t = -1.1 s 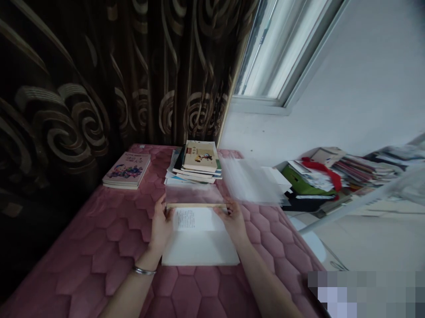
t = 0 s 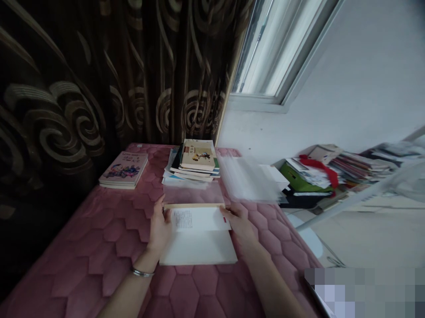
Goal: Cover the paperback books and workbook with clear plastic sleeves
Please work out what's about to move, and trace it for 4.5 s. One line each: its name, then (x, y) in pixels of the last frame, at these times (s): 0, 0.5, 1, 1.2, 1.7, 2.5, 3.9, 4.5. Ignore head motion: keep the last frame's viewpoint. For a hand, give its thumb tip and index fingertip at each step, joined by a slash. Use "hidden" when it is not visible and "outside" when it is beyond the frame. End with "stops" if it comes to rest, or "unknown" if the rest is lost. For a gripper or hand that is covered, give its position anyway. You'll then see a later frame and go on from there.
left hand: (169, 210)/(165, 195) (170, 208)/(163, 195) (169, 206)/(168, 209) (169, 206)/(168, 209) (170, 207)/(169, 212) stops

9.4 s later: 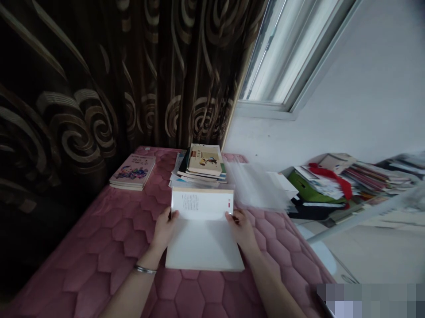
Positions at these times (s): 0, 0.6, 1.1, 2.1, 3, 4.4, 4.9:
cream paperback book: (203, 231) (203, 229) (204, 228) (204, 228) (205, 227) (195, 262) (195, 262)
left hand: (178, 212)/(178, 213) (178, 214)/(179, 211) (177, 211)/(177, 216) (177, 209)/(177, 214) (202, 238)/(202, 225) (197, 249)/(193, 224) (200, 247)/(191, 224)
right hand: (227, 212)/(228, 219) (226, 212)/(226, 219) (227, 211)/(225, 216) (228, 211)/(227, 216) (224, 211)/(225, 213) (216, 227)/(219, 229) (216, 228)/(210, 222)

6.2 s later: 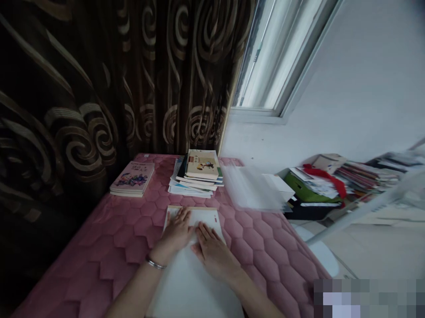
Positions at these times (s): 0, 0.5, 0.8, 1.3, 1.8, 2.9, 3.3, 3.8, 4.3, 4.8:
left hand: (191, 226)/(191, 212) (190, 226)/(190, 210) (191, 225)/(183, 207) (188, 222)/(178, 207) (183, 222)/(181, 208) (180, 237)/(175, 227) (177, 242)/(173, 231) stops
right hand: (193, 245)/(196, 229) (181, 218)/(187, 207) (197, 219)/(204, 208) (205, 219)/(212, 209) (178, 217)/(184, 207) (204, 220)/(211, 210) (179, 219)/(191, 209) (167, 205)/(178, 204) (164, 216)/(175, 214) (177, 219)/(185, 222)

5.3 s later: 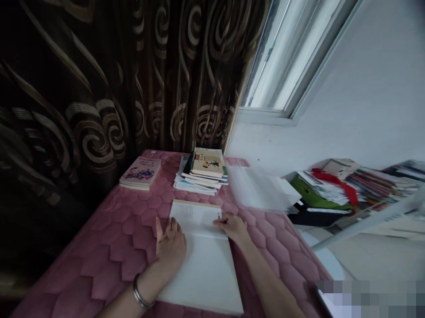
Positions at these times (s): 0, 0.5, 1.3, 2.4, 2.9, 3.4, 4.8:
cream paperback book: (197, 254) (196, 251) (197, 251) (197, 252) (197, 250) (197, 251) (204, 228)
left hand: (182, 234)/(181, 224) (230, 245)/(221, 227) (231, 245)/(221, 227) (231, 245)/(217, 224) (218, 292)/(214, 254) (213, 299)/(215, 273) (207, 231)/(209, 218)
right hand: (216, 221)/(221, 226) (220, 217)/(225, 219) (220, 213)/(226, 216) (217, 215)/(216, 215) (215, 218)/(214, 214) (199, 210)/(201, 203) (236, 230)/(242, 236)

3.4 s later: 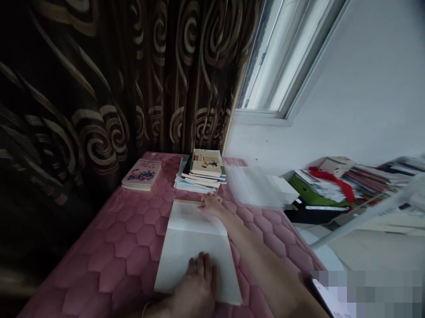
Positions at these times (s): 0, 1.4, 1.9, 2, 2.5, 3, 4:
cream paperback book: (198, 247) (204, 225) (203, 226) (201, 227) (202, 226) (201, 225) (199, 221)
left hand: (213, 291)/(215, 267) (207, 227)/(209, 215) (244, 261)/(232, 234) (253, 273)/(240, 242) (256, 278)/(242, 243) (238, 261)/(231, 241) (172, 219)/(171, 214)
right hand: (199, 209)/(201, 202) (234, 227)/(241, 232) (235, 224)/(241, 231) (235, 226)/(241, 232) (227, 202)/(235, 207) (240, 232)/(244, 236) (235, 200)/(218, 205)

